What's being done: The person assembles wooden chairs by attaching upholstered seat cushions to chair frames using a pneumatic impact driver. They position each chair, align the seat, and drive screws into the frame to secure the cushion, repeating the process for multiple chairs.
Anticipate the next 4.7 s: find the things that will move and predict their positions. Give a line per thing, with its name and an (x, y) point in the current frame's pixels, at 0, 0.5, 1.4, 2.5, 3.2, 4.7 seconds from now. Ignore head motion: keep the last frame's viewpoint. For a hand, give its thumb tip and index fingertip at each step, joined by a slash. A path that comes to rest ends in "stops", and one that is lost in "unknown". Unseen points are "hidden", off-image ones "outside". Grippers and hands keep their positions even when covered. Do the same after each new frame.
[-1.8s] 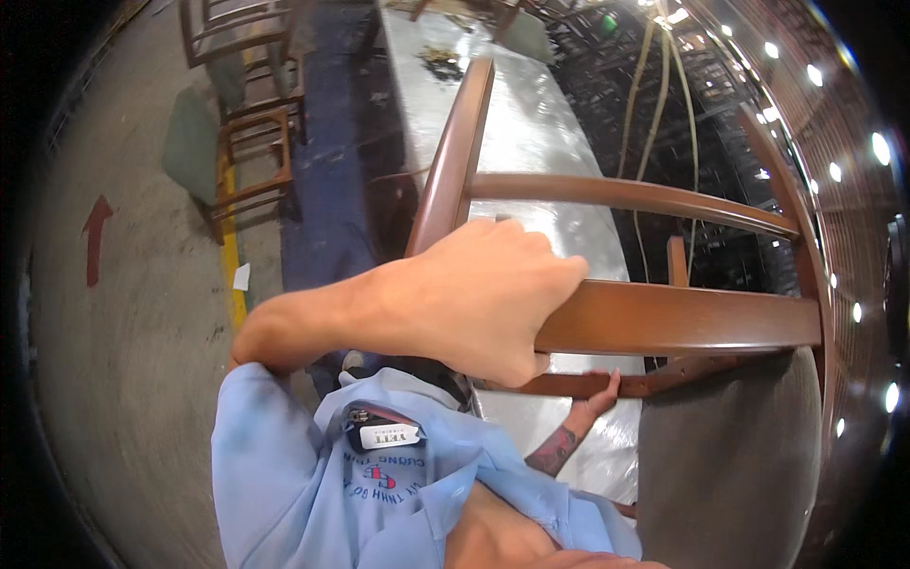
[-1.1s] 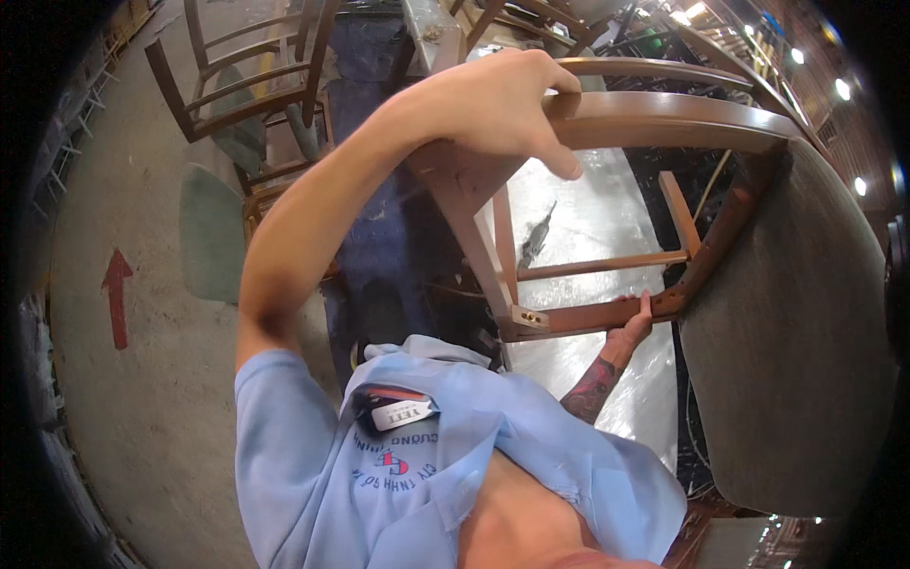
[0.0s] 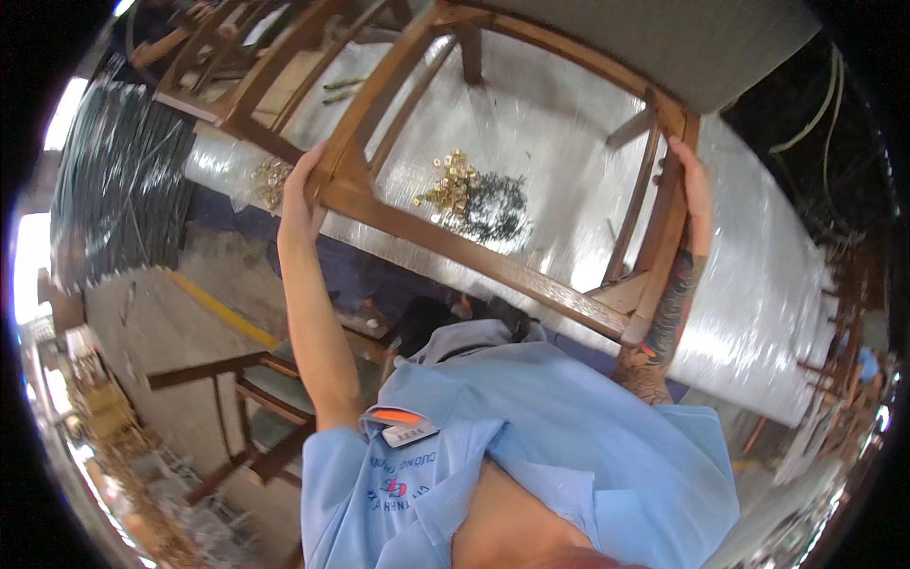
wooden chair with grey upholstered back: (540, 114) (515, 175) (534, 148) hidden (479, 140) (551, 82)
small brass bracket: hidden hidden (421, 183) (367, 181) (296, 159) (395, 18)
left hand: (314, 143)/(334, 140) (441, 203)/(440, 184) (427, 169)/(433, 180) (377, 169)/(384, 181) (278, 141)/(302, 139) (315, 111)/(339, 111)
right hand: (675, 135)/(662, 146) (697, 157)/(693, 168) (693, 158)/(707, 179) unknown

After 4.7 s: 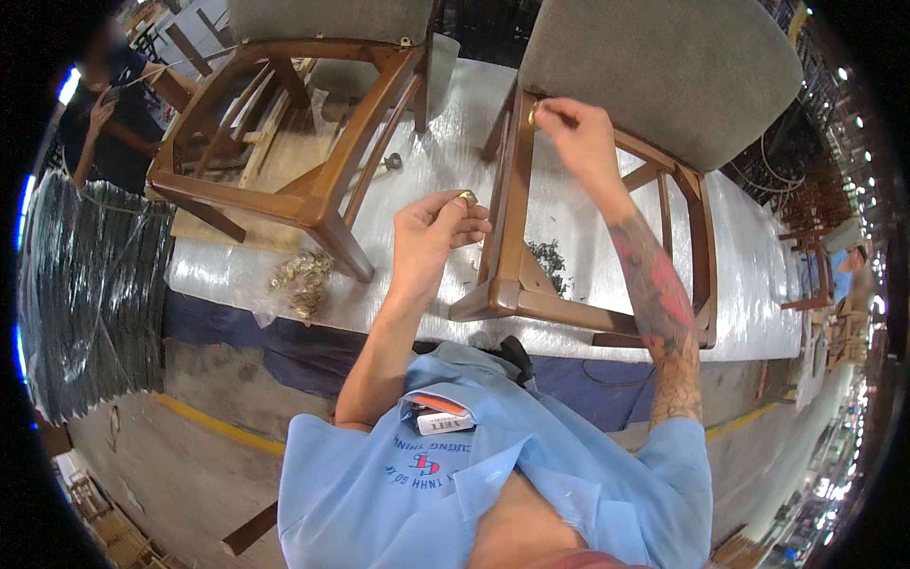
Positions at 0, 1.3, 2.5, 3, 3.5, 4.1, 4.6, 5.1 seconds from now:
small brass bracket: (535, 114) (530, 95) stops
small brass bracket: (466, 198) (532, 187) (634, 142) (632, 138) stops
small brass bracket: hidden hidden (551, 227) (581, 222) (710, 216) (693, 169) stops
left hand: (460, 198)/(471, 198) (501, 205)/(510, 209) (537, 235)/(537, 229) (558, 230)/(551, 221) (651, 260)/(646, 267) (521, 320)/(517, 326) (539, 301)/(543, 284) (523, 260)/(531, 269)
right hand: (540, 113)/(540, 109) (538, 189)/(536, 183) (635, 139)/(638, 142) (613, 133)/(614, 142) (685, 207)/(678, 192) (685, 169)/(687, 165) (682, 222)/(673, 229) (626, 322)/(642, 309)

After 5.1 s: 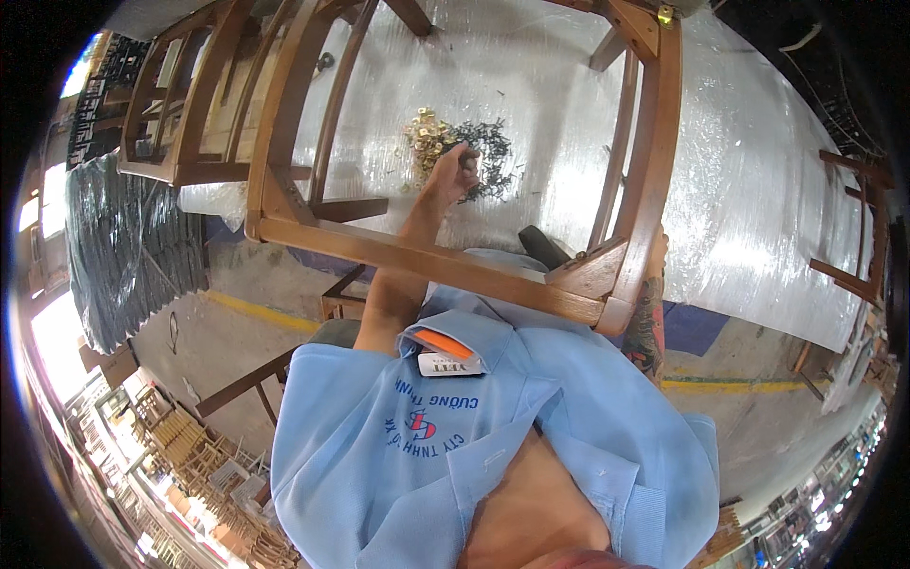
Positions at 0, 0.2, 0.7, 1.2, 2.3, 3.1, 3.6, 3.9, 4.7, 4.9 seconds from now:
silver pneumatic screwdriver: (644, 219) (643, 214) (642, 203) (719, 309) (257, 217) (256, 202) (214, 150) (214, 140) (251, 107) (258, 93)
handful of black screws: (466, 159) (467, 161) hidden hidden (247, 63) (282, 46) hidden hidden hidden hidden
left hand: (466, 142)/(476, 153) (464, 142)/(486, 152) (461, 173)/(472, 162) (417, 226)/(424, 213) (235, 49)/(254, 56) (275, 15)/(299, 30) outside/(343, 6) outside/(347, 3) outside/(349, 14) outside/(345, 19)
right hand: (624, 234)/(653, 223) (627, 232)/(650, 231) (644, 224)/(637, 226) (750, 348)/(757, 286) (259, 226)/(258, 220) (261, 199)/(261, 183) (270, 93)/(276, 86) (275, 83)/(279, 77) (296, 62)/(325, 41) (295, 48)/(321, 35)

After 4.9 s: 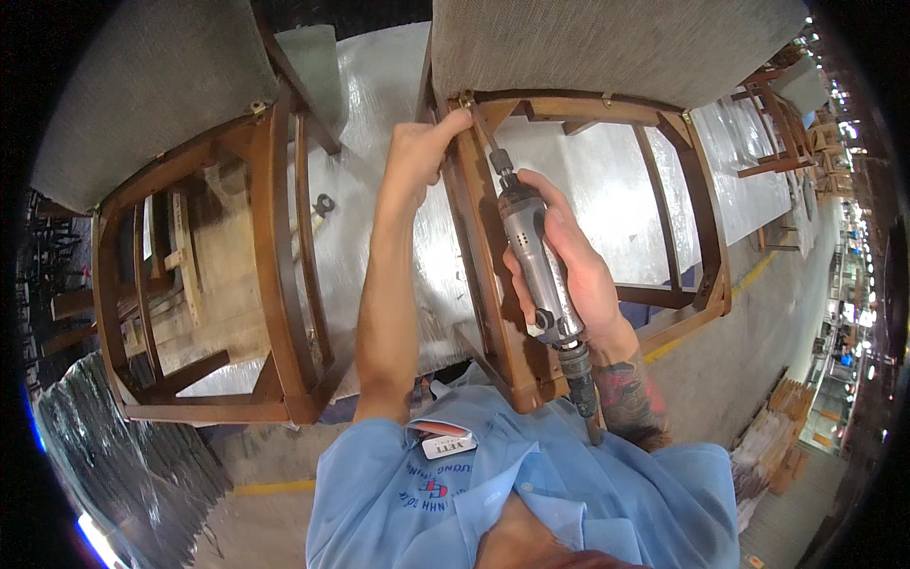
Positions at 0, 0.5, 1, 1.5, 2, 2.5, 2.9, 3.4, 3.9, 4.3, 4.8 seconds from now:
silver pneumatic screwdriver: (537, 259) (526, 235) (635, 305) (714, 311) (733, 300) (736, 282) (734, 273) (728, 268) (724, 269) (721, 270) (707, 257)
handful of black screws: hidden hidden (422, 162) (626, 157) (683, 160) (681, 146) (681, 140) (670, 139) hidden hidden hidden
left hand: (466, 116)/(449, 149) (425, 109)/(443, 131) (407, 129)/(420, 126) (634, 133)/(629, 140) (700, 132)/(688, 144) (696, 116)/(691, 130) (696, 115)/(693, 129) (686, 105)/(686, 118) (689, 104)/(690, 120) (690, 106)/(686, 120) (669, 89)/(660, 98)
right hand: (561, 203)/(520, 180) (554, 176)/(509, 152) (668, 268)/(610, 232) (735, 292)/(697, 260) (755, 283)/(724, 251) (756, 265)/(730, 236) (752, 252)/(729, 222) (746, 248)/(722, 216) (744, 245)/(720, 213) (741, 245)/(717, 214) (732, 233)/(706, 196)

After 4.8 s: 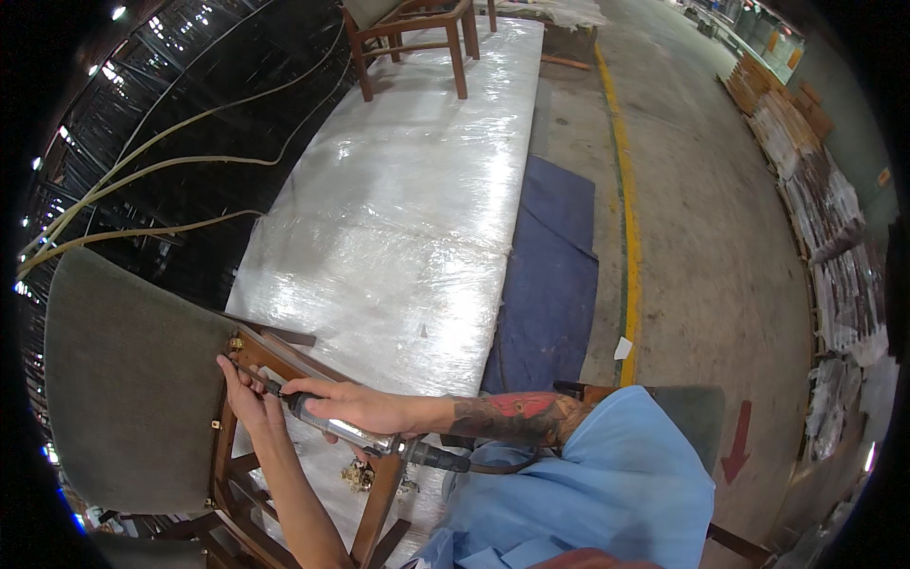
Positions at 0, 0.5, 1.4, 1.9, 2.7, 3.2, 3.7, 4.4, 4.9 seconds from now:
silver pneumatic screwdriver: (341, 425) (343, 429) (354, 416) (352, 416) (356, 410) (355, 410) (355, 414) (334, 400) (321, 393)
small brass bracket: (236, 343) (236, 343) (236, 343) (236, 343) (236, 343) (243, 343) (245, 331) (253, 330) (252, 330)
left hand: (218, 356)/(233, 350) (219, 358)/(233, 353) (242, 354)/(244, 342) (253, 376)/(249, 345) (251, 355)/(249, 346) (254, 350)/(248, 337) (250, 357)/(246, 350) (262, 333)/(272, 342) (259, 330)/(279, 341)
right hand: (309, 402)/(289, 390) (308, 413)/(287, 397) (320, 390)/(298, 372) (320, 389)/(300, 369) (330, 382)/(308, 367) (330, 384)/(309, 368) (326, 391)/(308, 374) (293, 379)/(284, 368) (278, 374)/(273, 365)

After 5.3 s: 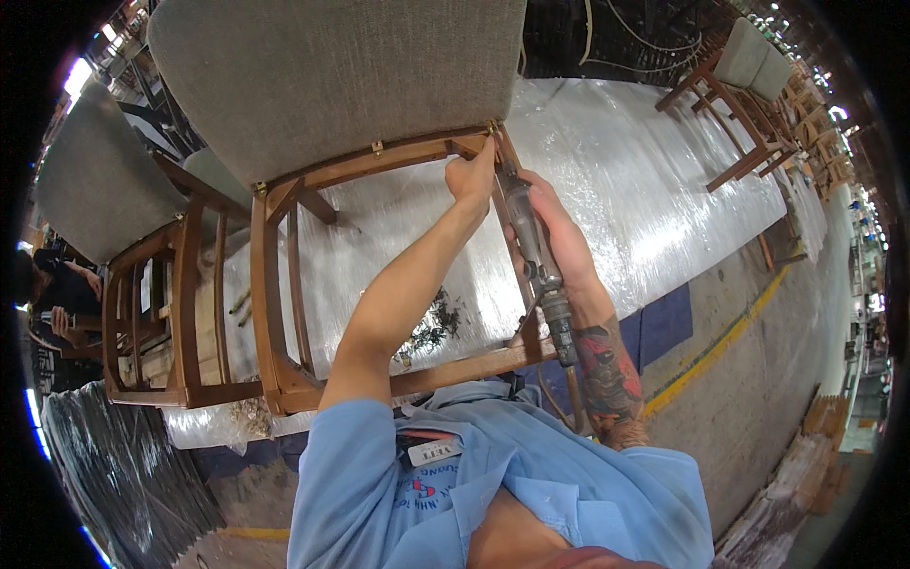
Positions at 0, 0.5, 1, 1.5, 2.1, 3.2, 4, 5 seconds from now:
silver pneumatic screwdriver: (530, 236) (539, 241) (538, 238) (530, 228) (529, 226) (453, 313) (448, 319) (432, 284)
small brass bracket: (492, 129) (498, 129) (496, 129) (495, 128) (494, 128) (461, 140) stops
left hand: (496, 137)/(485, 161) (499, 137)/(487, 160) (500, 138)/(490, 162) (499, 139)/(488, 167) (501, 138)/(490, 166) (373, 162)/(381, 170) (385, 167)/(389, 172) (379, 149)/(394, 176)
right hand: (536, 190)/(516, 175) (548, 191)/(524, 180) (546, 186)/(520, 177) (537, 174)/(513, 168) (533, 173)/(511, 167) (443, 268)/(426, 246) (437, 275)/(422, 252) (415, 236)/(408, 216)

